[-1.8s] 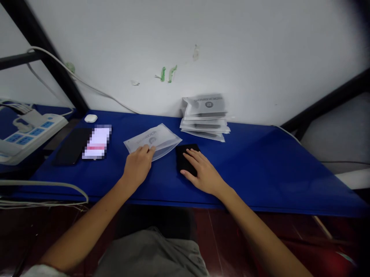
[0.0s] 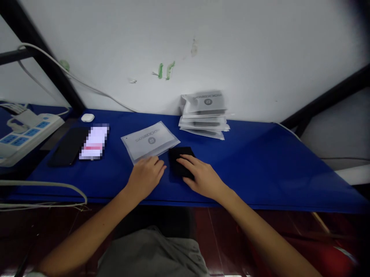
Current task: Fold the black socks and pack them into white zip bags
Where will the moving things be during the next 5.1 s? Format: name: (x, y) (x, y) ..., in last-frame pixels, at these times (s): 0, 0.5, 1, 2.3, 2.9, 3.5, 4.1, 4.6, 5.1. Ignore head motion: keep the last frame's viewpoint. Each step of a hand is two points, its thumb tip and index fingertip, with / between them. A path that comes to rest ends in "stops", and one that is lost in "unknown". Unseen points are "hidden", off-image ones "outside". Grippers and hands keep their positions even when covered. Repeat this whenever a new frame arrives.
folded black socks: (180, 161) (180, 159) (180, 161) (167, 158) (166, 159) (169, 156) (161, 148) (154, 155) hidden
white zip bag with logo: (151, 142) (151, 142) (150, 142) (155, 138) (151, 134) (151, 134) (149, 135) (148, 138) (142, 142)
left hand: (163, 165)/(162, 164) (169, 166)/(169, 165) (155, 154)/(156, 152) (146, 148)/(150, 150) (151, 149)/(154, 148) (155, 151)/(159, 150) (153, 151)/(159, 153) (146, 155)/(152, 150) (146, 162)/(156, 158)
right hand: (186, 175)/(176, 160) (187, 171)/(175, 154) (177, 177)/(173, 161) (172, 174)/(163, 173) (168, 172)/(159, 172) (168, 160)/(159, 156) (155, 158)/(146, 156) (159, 153)/(146, 148) (148, 147)/(142, 142)

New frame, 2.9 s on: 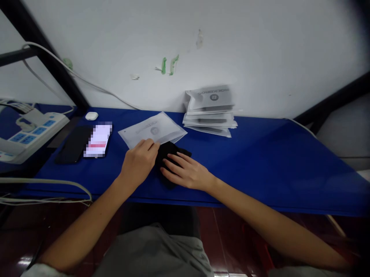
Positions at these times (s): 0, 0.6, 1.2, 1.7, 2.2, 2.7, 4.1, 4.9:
folded black socks: (170, 157) (172, 154) (164, 146) (157, 153) hidden hidden (157, 152) (162, 138)
white zip bag with logo: (154, 132) (154, 132) (151, 133) (152, 136) (145, 140) (151, 136) (153, 146) (160, 142)
left hand: (154, 147)/(157, 146) (158, 149)/(162, 148) (156, 149)/(162, 151) (149, 153)/(155, 148) (149, 160)/(160, 157) (141, 158)/(150, 154) (133, 154)/(141, 150) (132, 139)/(131, 134)
right hand: (171, 171)/(162, 170) (171, 158)/(162, 154) (159, 156)/(150, 154) (163, 151)/(149, 146) (151, 144)/(145, 139) (153, 143)/(144, 138) (177, 157)/(172, 148) (191, 140)/(187, 127)

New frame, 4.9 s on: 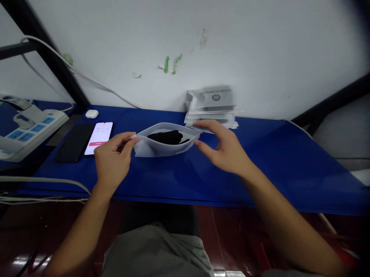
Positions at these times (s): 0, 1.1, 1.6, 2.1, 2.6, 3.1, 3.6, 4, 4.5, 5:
white zip bag with logo: (164, 142) (167, 144) (163, 143) (165, 143) (168, 140) (171, 141) (169, 148) (169, 149) (171, 149) (173, 150)
left hand: (135, 138)/(135, 133) (143, 136)/(146, 136) (138, 135)/(140, 136) (145, 135)/(150, 138) (140, 134)/(146, 138) (144, 149)/(147, 150) (164, 147)/(160, 135) (162, 149)/(159, 137) (148, 149)/(147, 149) (150, 149)/(150, 151)
right hand: (195, 139)/(191, 126) (148, 135)/(147, 139) (167, 134)/(165, 137) (170, 137)/(166, 138) (192, 136)/(187, 137) (200, 151)/(197, 151) (178, 150)/(179, 136) (179, 151)/(179, 138) (192, 152)/(194, 153) (196, 154)/(196, 158)

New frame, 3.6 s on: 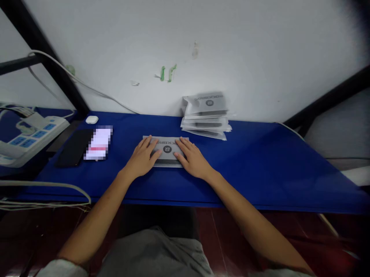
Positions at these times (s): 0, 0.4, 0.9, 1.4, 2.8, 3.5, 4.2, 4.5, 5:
white zip bag with logo: (166, 152) (166, 152) (168, 152) (170, 153) (176, 152) (213, 115) (215, 96) stops
left hand: (161, 151)/(158, 139) (159, 152)/(156, 141) (146, 152)/(145, 152) (148, 152)/(148, 155) (150, 150)/(152, 152) (181, 111)/(181, 115) (191, 95)/(191, 100) stops
right hand: (175, 153)/(175, 139) (176, 154)/(176, 142) (188, 154)/(190, 156) (192, 157)/(192, 161) (201, 158)/(203, 165) (248, 123)/(246, 131) (242, 97)/(242, 103) (242, 99)/(242, 104) (238, 102)/(238, 106)

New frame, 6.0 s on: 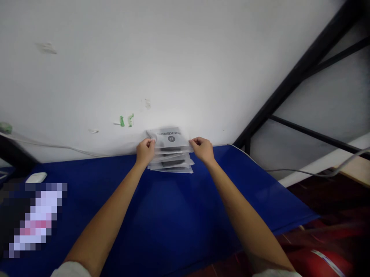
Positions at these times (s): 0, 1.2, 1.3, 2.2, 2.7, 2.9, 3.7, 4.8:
white zip bag with logo: (171, 139) (172, 137) (172, 138) (175, 137) (174, 140) (173, 145) (173, 164) (172, 194)
left hand: (154, 140)/(155, 145) (155, 138)/(156, 141) (155, 138)/(156, 142) (157, 137)/(158, 139) (155, 139)/(155, 140) (154, 141)/(155, 142) (153, 155)/(155, 153) (148, 187)/(149, 180)
right hand: (190, 140)/(191, 145) (191, 138)/(189, 142) (190, 139)/(189, 143) (193, 137)/(191, 141) (193, 137)/(191, 137) (191, 138)/(190, 140) (190, 151)/(191, 159) (188, 179)/(190, 176)

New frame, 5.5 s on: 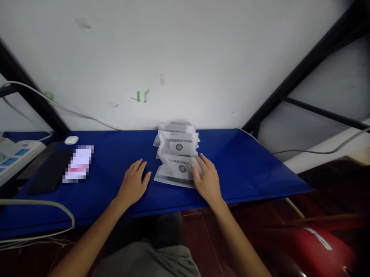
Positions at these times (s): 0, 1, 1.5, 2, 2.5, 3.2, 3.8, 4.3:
white zip bag with logo: (178, 170) (178, 171) (180, 173) (162, 177) (138, 181) (134, 183) stops
white zip bag with logo: (178, 145) (178, 145) (178, 145) (178, 145) (178, 145) (175, 157) stops
left hand: (149, 172)/(148, 162) (141, 179)/(140, 168) unknown
right hand: (193, 165)/(194, 156) (187, 174)/(187, 166) (194, 172)/(196, 167) (176, 176)/(178, 171) (156, 182)/(155, 172) (184, 174)/(177, 165) (191, 161)/(193, 167) (191, 164)/(194, 164)

